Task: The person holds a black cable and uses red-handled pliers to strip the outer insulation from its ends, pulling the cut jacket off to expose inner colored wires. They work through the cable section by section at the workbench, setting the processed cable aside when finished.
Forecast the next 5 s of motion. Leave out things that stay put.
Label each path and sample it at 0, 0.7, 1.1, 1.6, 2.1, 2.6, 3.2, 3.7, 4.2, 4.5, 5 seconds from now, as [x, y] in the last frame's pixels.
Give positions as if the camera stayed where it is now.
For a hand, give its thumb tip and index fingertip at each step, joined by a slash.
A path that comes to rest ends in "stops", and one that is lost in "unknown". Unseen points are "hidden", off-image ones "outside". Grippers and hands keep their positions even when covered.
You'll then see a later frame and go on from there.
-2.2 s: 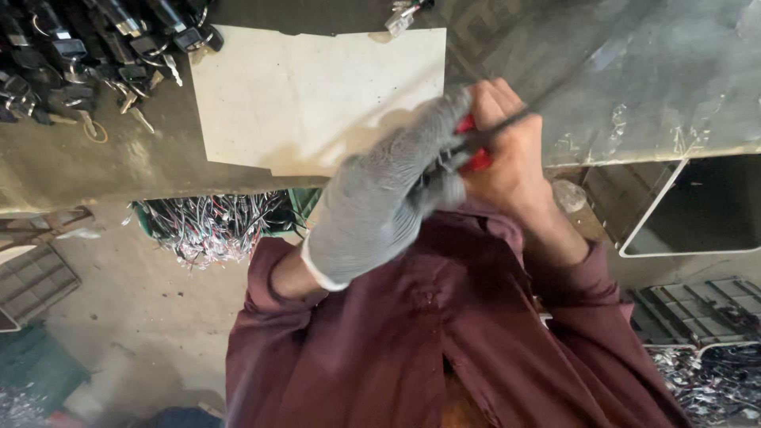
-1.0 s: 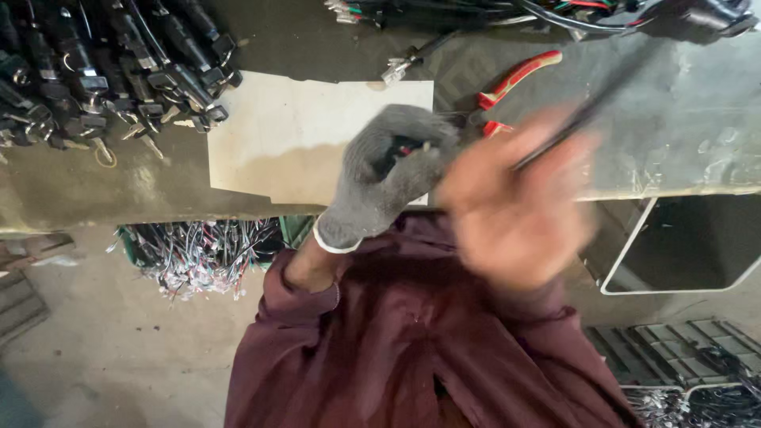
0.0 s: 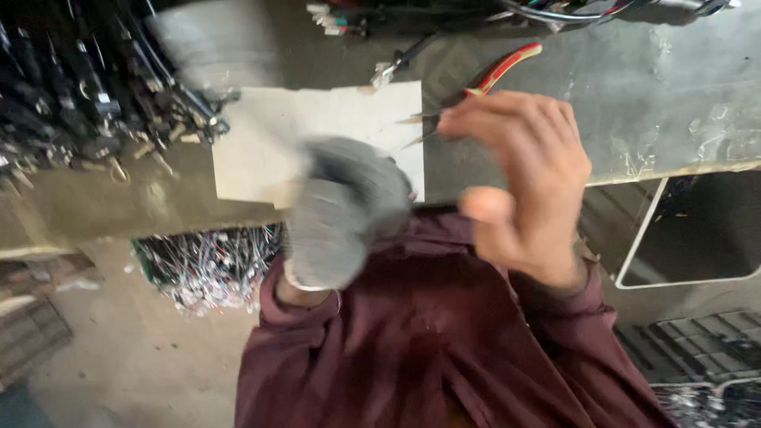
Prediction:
red-handled pliers: [478, 90] [478, 90] [478, 90] [478, 90] [478, 90] [478, 90] [478, 90] [492, 111] [454, 156] [455, 163] [456, 172]
black cable with key switch: [312, 152] [364, 89] [326, 193] [285, 168] [331, 120] [352, 115] [406, 85] [451, 101] [511, 128] [492, 117] [479, 110]
left hand: [404, 198]/[397, 174] [370, 147]/[383, 121] [400, 184]/[384, 154] [414, 189]/[395, 156] [412, 170]/[392, 130] [435, 191]/[442, 148] [416, 163]/[419, 129] [403, 160]/[404, 132] [409, 196]/[407, 155] [413, 217]/[408, 153] [439, 214]/[413, 151]
right hand: [455, 213]/[457, 170] [409, 169]/[410, 104] [423, 174]/[427, 132] [433, 178]/[422, 147] [428, 170]/[425, 140] [436, 183]/[420, 173] [439, 166]/[440, 128] [469, 141]/[517, 98] [447, 155]/[453, 140] [423, 166]/[462, 148] [445, 177]/[453, 152]

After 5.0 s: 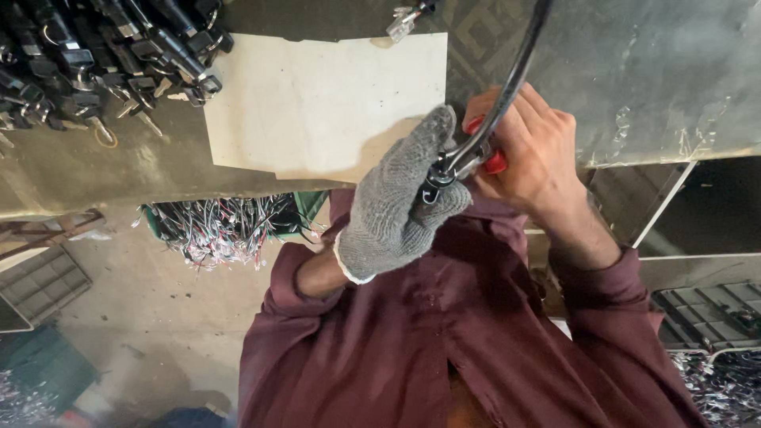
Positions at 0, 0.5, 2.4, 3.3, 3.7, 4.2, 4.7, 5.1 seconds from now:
red-handled pliers: [484, 147] [499, 158] [520, 59] stops
black cable with key switch: [518, 71] [537, 80] hidden hidden hidden hidden hidden hidden
black cable with key switch: hidden hidden [670, 27] [443, 169] [510, 228] [523, 116] [332, 153] [330, 120]
left hand: [459, 193]/[435, 120] [452, 169]/[443, 123] [547, 159]/[560, 79] [356, 162]/[372, 137] [543, 283]/[551, 214] [446, 191]/[483, 190] [435, 151]/[430, 121] [454, 167]/[443, 125]
right hand: [467, 147]/[480, 119] [490, 153]/[504, 137] outside [415, 197]/[438, 187] [661, 292]/[575, 197] outside [462, 139]/[461, 95] [466, 151]/[466, 119]

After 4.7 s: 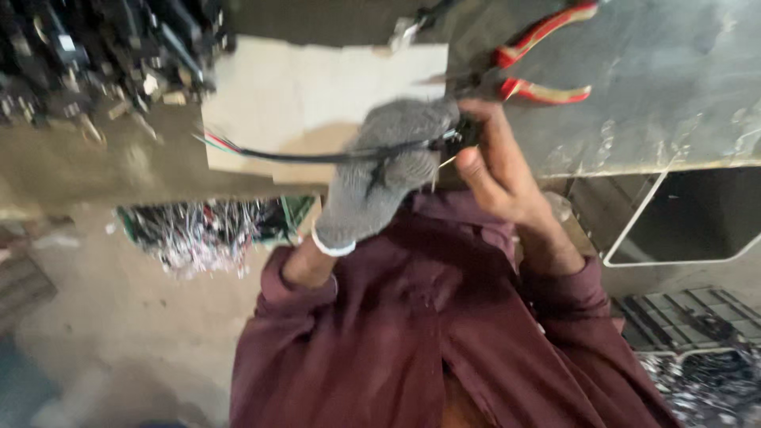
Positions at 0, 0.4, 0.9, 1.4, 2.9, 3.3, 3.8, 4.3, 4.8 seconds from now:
black cable with key switch: [333, 157] [332, 125] [378, 94] [321, 121] [367, 96] [371, 108] [488, 79] [570, 108] [575, 103]
left hand: [434, 158]/[430, 130] [451, 173]/[441, 133] [436, 148]/[428, 110] [438, 174]/[429, 144] [450, 178]/[460, 139] [447, 204]/[453, 182] [457, 182]/[461, 111] [444, 163]/[446, 107] [443, 160]/[437, 116]
right hand: [458, 147]/[457, 106] [461, 160]/[461, 129] [450, 166]/[452, 130] [446, 167]/[450, 134] [447, 165]/[421, 154] [446, 203]/[400, 162] [465, 173]/[489, 135] [479, 143]/[476, 127] [485, 154]/[477, 137]

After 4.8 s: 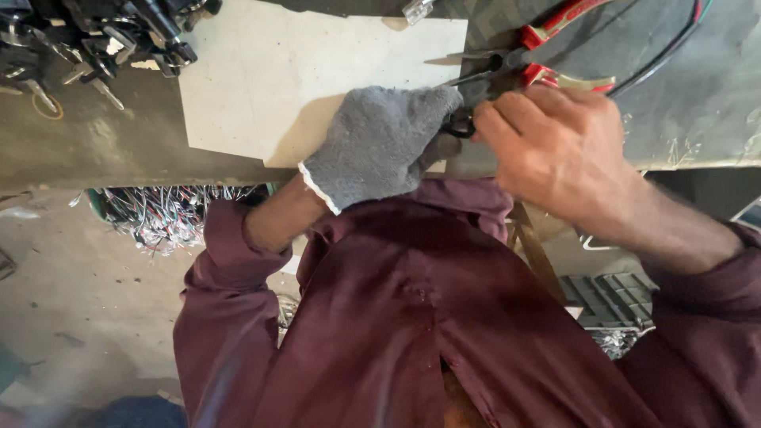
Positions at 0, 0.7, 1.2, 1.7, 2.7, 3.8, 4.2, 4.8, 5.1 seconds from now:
red-handled pliers: [535, 55] [535, 55] [535, 55] [535, 55] [535, 55] [535, 55] [534, 63] [514, 134] [496, 140]
black cable with key switch: [606, 95] [601, 81] [598, 88] [610, 75] [583, 80] [471, 118] [445, 74] [564, 95] [550, 86]
left hand: [454, 149]/[451, 99] [451, 153]/[447, 100] [463, 144]/[443, 101] [454, 144]/[447, 89] [451, 147]/[450, 87] [422, 177]/[432, 128] [420, 170]/[410, 127] [475, 209]/[462, 126] [467, 206]/[456, 114]
right hand: [501, 145]/[495, 126] [508, 132]/[493, 128] [490, 130]/[485, 114] [490, 117]/[493, 105] [482, 133]/[499, 125] [474, 138]/[505, 84] [502, 105]/[552, 35] [502, 122]/[503, 101] [475, 127]/[504, 112]

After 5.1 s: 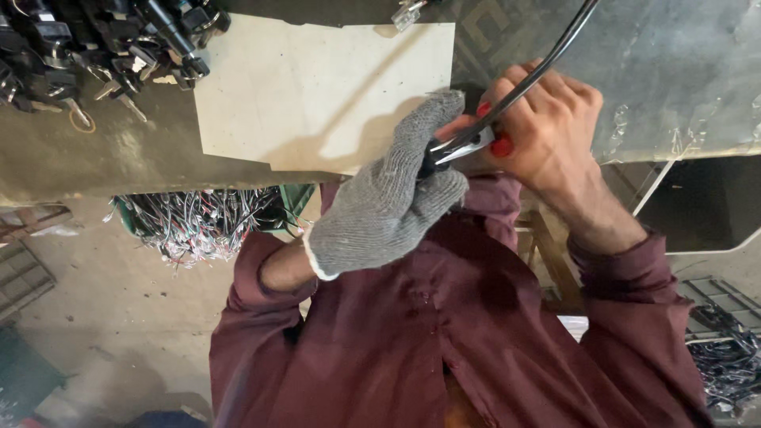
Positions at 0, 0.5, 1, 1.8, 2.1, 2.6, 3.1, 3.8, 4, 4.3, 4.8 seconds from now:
red-handled pliers: [490, 133] [481, 141] [491, 155] [487, 162] [484, 155] [511, 80] stops
black cable with key switch: [535, 76] [517, 70] [539, 79] [567, 123] [528, 85] hidden hidden hidden hidden hidden hidden
black cable with key switch: hidden hidden hidden hidden hidden hidden outside [614, 0] [662, 4] [653, 47] [387, 189]
left hand: [462, 196]/[448, 108] [465, 179]/[430, 100] [436, 155]/[436, 113] [462, 228]/[469, 149] [451, 166]/[431, 119] [182, 56]/outside [520, 124]/[498, 6] unknown
right hand: [471, 123]/[498, 107] [461, 139]/[479, 115] [495, 153]/[508, 142] [420, 148]/[463, 132] [464, 155]/[480, 132] [546, 39]/[570, 14] outside [617, 27]/[597, 33] [663, 30]/[633, 23] [668, 79]/[604, 96] [412, 214]/[421, 188]

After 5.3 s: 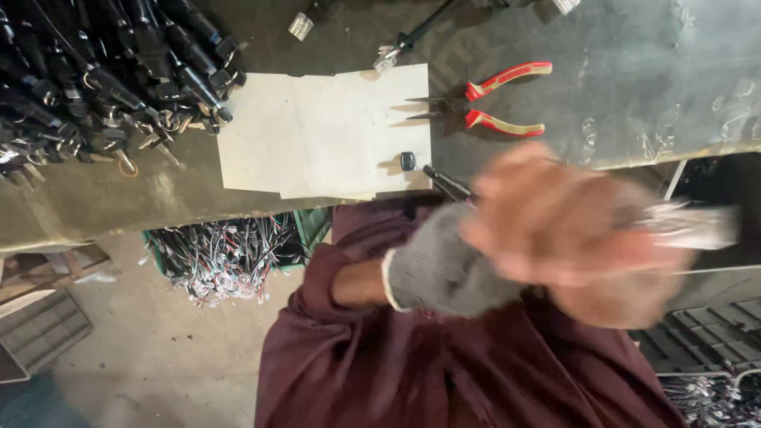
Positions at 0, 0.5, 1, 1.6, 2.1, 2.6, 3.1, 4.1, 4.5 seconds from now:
red-handled pliers: [480, 105] [480, 105] [480, 105] [480, 105] [480, 105] [480, 105] [480, 105] [491, 95] [493, 160]
black cable with key switch: [482, 208] [460, 109] [333, 159] [318, 178] [352, 98] [341, 122] [334, 167] [439, 90] [472, 96]
left hand: [499, 270]/[510, 248] [419, 171]/[449, 168] [422, 172]/[404, 124] [440, 174]/[432, 154] [432, 153]/[433, 124] [448, 183]/[448, 152] [429, 210]/[434, 185] [412, 155]/[426, 140] [416, 159]/[436, 145]
right hand: [593, 234]/[591, 211] [585, 58]/outside [445, 161]/[452, 127] [448, 167]/[446, 138] [456, 154]/[449, 126] [451, 167]/[430, 159] [438, 205]/[405, 198] [463, 126]/[512, 77] [469, 168]/[475, 155]

